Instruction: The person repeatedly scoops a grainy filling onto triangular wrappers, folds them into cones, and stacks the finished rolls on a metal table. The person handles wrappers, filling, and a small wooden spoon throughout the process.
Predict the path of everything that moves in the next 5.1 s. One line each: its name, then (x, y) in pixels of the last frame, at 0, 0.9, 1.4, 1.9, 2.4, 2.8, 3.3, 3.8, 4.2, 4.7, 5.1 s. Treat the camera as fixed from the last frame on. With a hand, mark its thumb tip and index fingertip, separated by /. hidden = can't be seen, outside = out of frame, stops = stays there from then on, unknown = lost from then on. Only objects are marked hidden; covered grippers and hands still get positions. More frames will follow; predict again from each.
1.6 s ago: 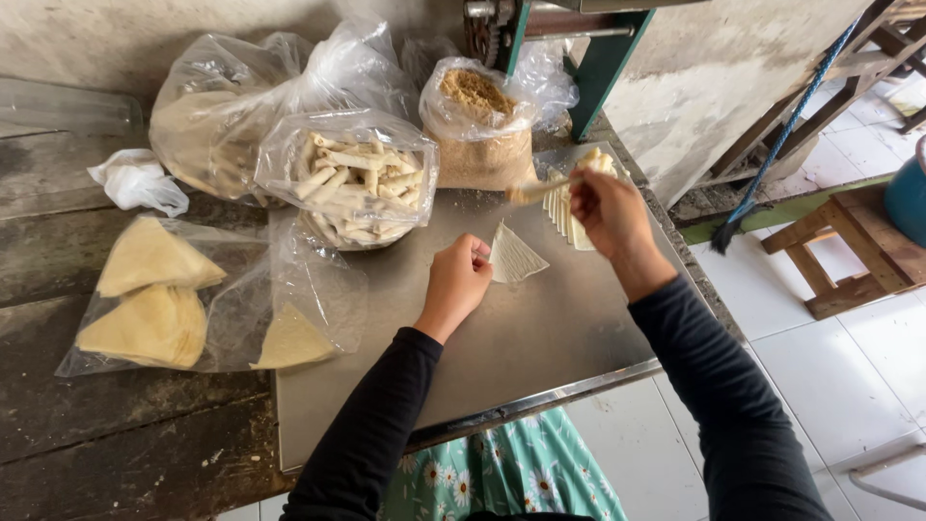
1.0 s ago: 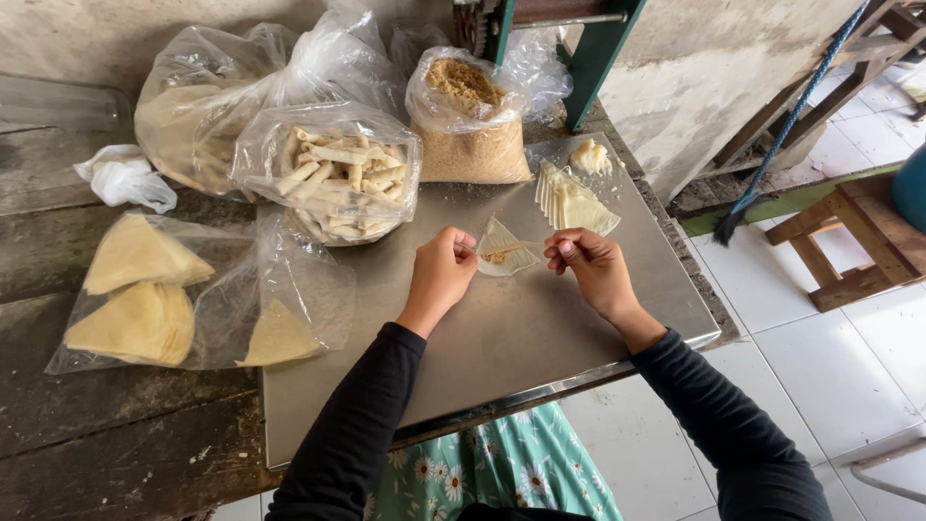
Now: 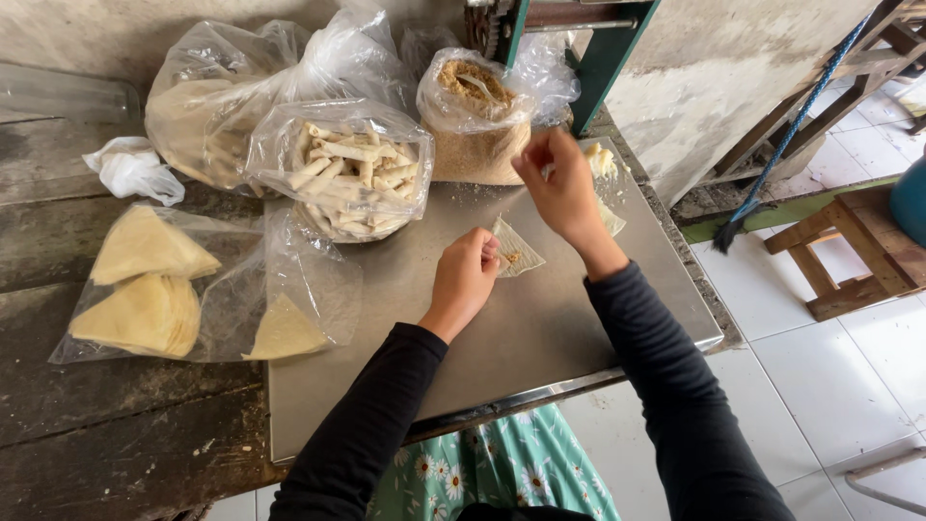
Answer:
triangular pastry wrapper: (514, 252) (506, 243) (503, 244) (505, 243) (505, 243) (502, 237) (502, 239) (499, 240) (503, 246) (504, 254) (503, 255)
left hand: (496, 257)/(491, 247) (502, 259)/(498, 256) (497, 271)/(496, 267) (500, 277)/(499, 269) (511, 272)/(497, 258) (494, 249)/(492, 248) (497, 251)/(491, 252) (497, 249)/(489, 247) (499, 247)/(492, 250) (501, 258)/(495, 255) (492, 259)/(483, 250)
right hand: (516, 159)/(533, 159) (514, 261)/(522, 241) (514, 271)/(507, 261) (517, 269)/(510, 261) (514, 257)/(512, 254) (507, 249)/(507, 246) (514, 252)/(510, 249) (505, 244)/(514, 238) (513, 244)/(515, 242) (515, 256)/(515, 247) (508, 254)/(516, 244)

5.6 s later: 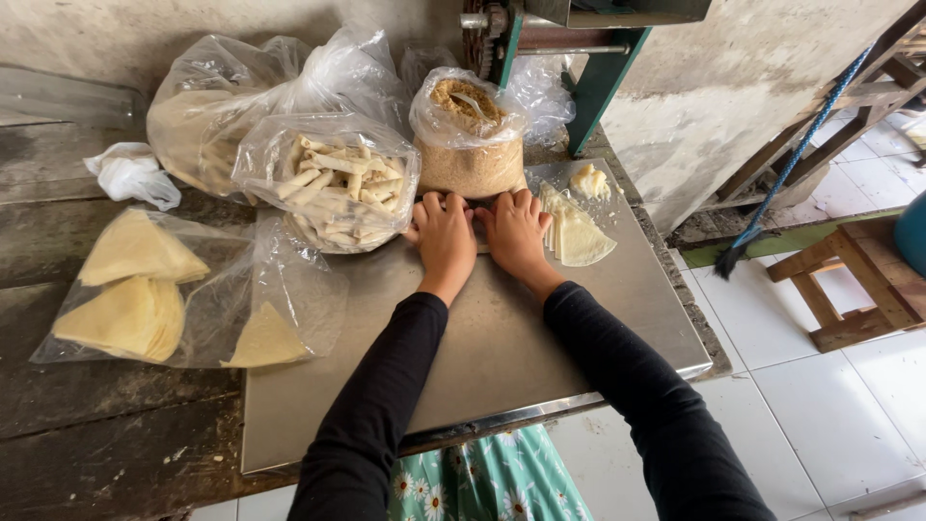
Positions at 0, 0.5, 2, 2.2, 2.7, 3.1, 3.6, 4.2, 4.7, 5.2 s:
small wooden spoon: (467, 104) (467, 104) (467, 104) (467, 104) (467, 104) (469, 104) (462, 93) (497, 97) (504, 87) (520, 228)
triangular pastry wrapper: (479, 232) (523, 225) hidden hidden hidden hidden hidden hidden hidden hidden
triangular pastry wrapper: (584, 239) (584, 239) (599, 188) (575, 179) (502, 264) (502, 264) (502, 264) (497, 268) stops
left hand: (473, 213)/(464, 209) (521, 225)/(503, 217) (573, 265)/(574, 247) (553, 293)/(537, 252) (471, 261)/(449, 237) (477, 275)/(464, 271) (470, 269)/(463, 269) (469, 272)/(463, 266) (464, 269)/(460, 260) (459, 273)/(458, 264)
right hand: (479, 211)/(497, 210) (553, 171)/(555, 188) (616, 170)/(618, 166) (579, 173)/(579, 169) (512, 202)/(515, 192) (483, 127)/(491, 103) (462, 87)/(460, 75) (518, 71)/(512, 77) (546, 71)/(533, 72) (570, 213)/(554, 215)

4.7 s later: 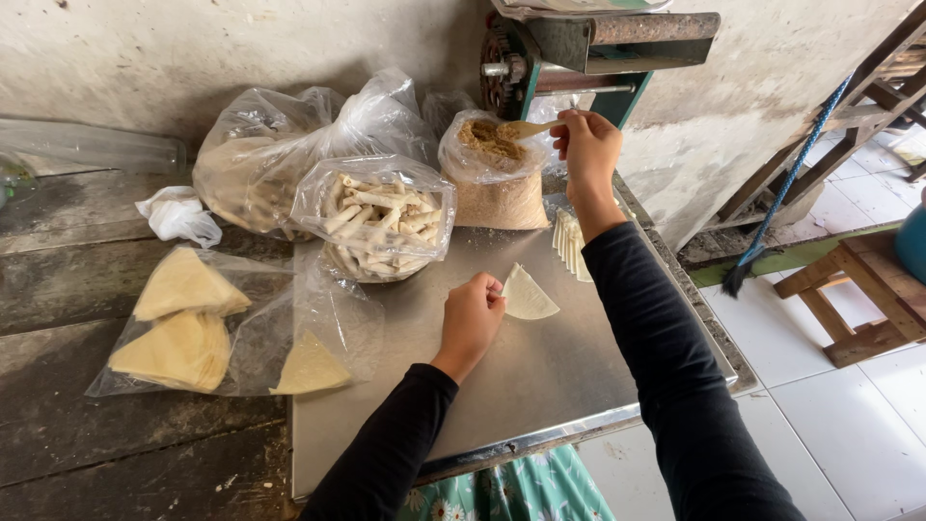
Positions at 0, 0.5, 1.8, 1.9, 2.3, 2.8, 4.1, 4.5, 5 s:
small wooden spoon: (528, 129) (548, 257) (568, 263) (572, 207) (502, 144) stops
left hand: (503, 298)/(498, 289) (498, 302)/(496, 293) (499, 299)/(501, 295) (501, 304)/(501, 294) (512, 305)/(502, 292) (516, 304)/(511, 302) (519, 311)/(513, 314) (517, 294)/(511, 296) (508, 304)/(504, 304)
right hand: (571, 115)/(558, 117) (599, 241)/(583, 243) (615, 278)/(605, 271) (623, 228)/(608, 225) (530, 179)/(543, 142) (551, 309)/(561, 303) (531, 324)/(524, 304) (520, 296)/(529, 294) (526, 311)/(532, 299)

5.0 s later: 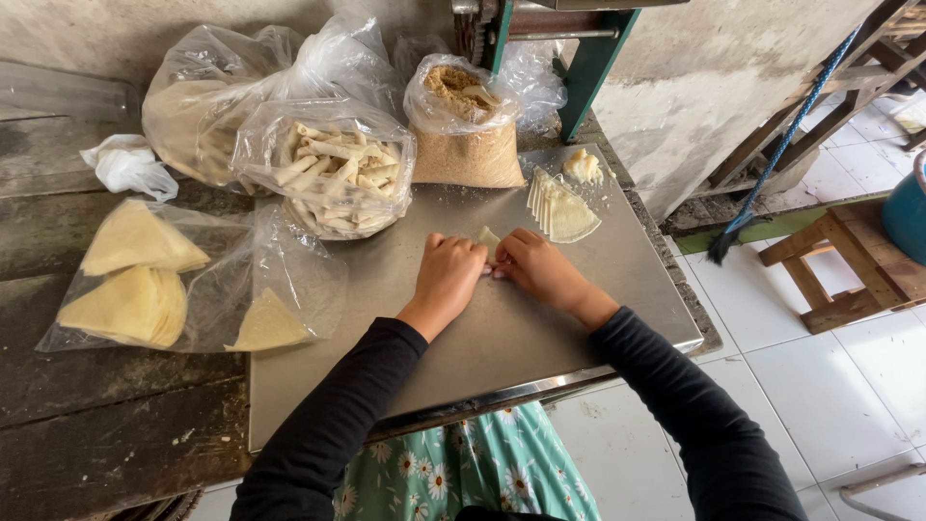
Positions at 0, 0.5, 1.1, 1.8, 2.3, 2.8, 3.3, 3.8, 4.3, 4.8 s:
triangular pastry wrapper: (573, 217) (573, 217) (573, 217) (573, 217) (578, 219) (583, 221) (589, 199) (505, 219) (502, 240) (497, 240)
left hand: (481, 264)/(476, 264) (493, 256)/(484, 254) (490, 249)/(483, 249) (484, 262)/(468, 249) (492, 238)/(476, 233) (387, 127)/(337, 96) (571, 246)/(570, 241) (491, 218)/(489, 225) (483, 247)/(479, 236) (483, 249)/(478, 234)
right hand: (498, 272)/(505, 260) (502, 251)/(506, 248) (501, 246)/(502, 243) (499, 257)/(512, 242) (515, 188)/(527, 185) (571, 248)/(572, 232) (600, 180)/(599, 176) (508, 217)/(506, 213) (494, 102)/(491, 79) (457, 74)/(460, 71)

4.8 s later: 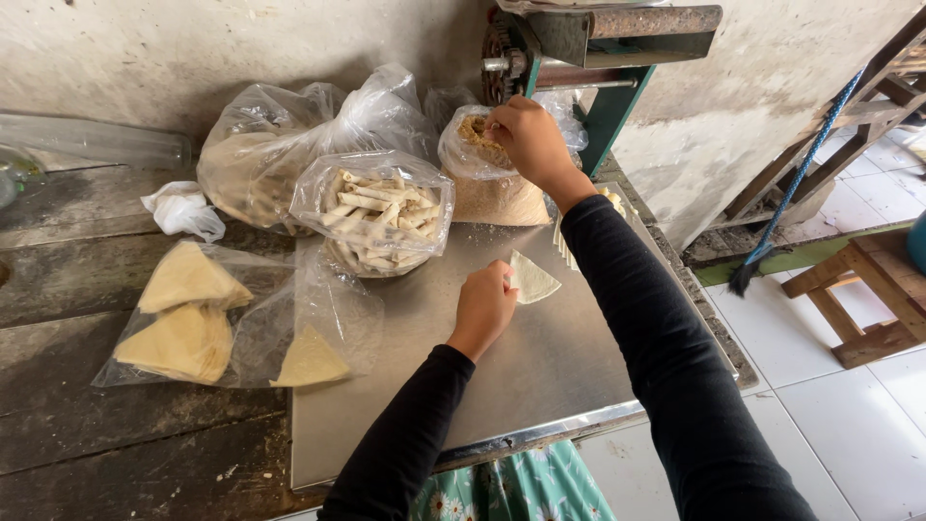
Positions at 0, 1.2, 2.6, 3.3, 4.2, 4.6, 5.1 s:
small wooden spoon: (495, 133) (551, 230) (540, 141) (513, 142) stops
right hand: (489, 129)/(492, 126) (596, 210)/(582, 218) (579, 167)/(575, 161) (552, 294)/(563, 284) (539, 292)/(542, 277) (538, 300)/(529, 288) (534, 301)/(529, 290)

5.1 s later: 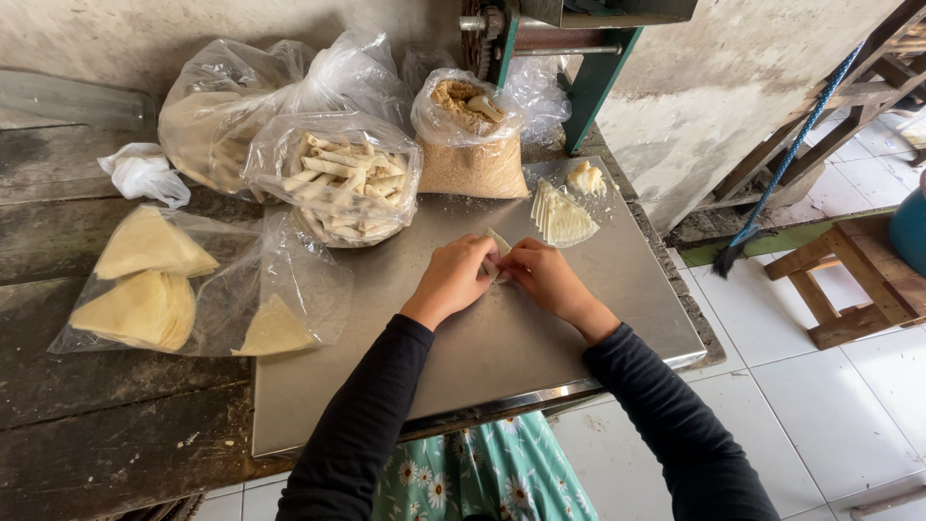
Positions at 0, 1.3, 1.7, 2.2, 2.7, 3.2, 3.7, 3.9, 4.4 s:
triangular pastry wrapper: (498, 253) (494, 258) (493, 251) (493, 253) (492, 249) (492, 262) (488, 236) (493, 231) (506, 212)
left hand: (489, 274)/(490, 262) (493, 259)/(481, 253) (490, 259)/(483, 257) (491, 255)/(485, 253) (488, 248)/(482, 249) (481, 262)/(474, 259) (481, 213)/(472, 214) (492, 240)/(481, 231) (497, 207)/(499, 212)
right hand: (504, 275)/(499, 263) (496, 260)/(504, 248) (503, 262)/(507, 255) (502, 259)/(506, 251) (502, 251)/(504, 244) (504, 254)/(508, 253) (495, 200)/(506, 205) (525, 206)/(542, 204) (552, 241)/(562, 232)

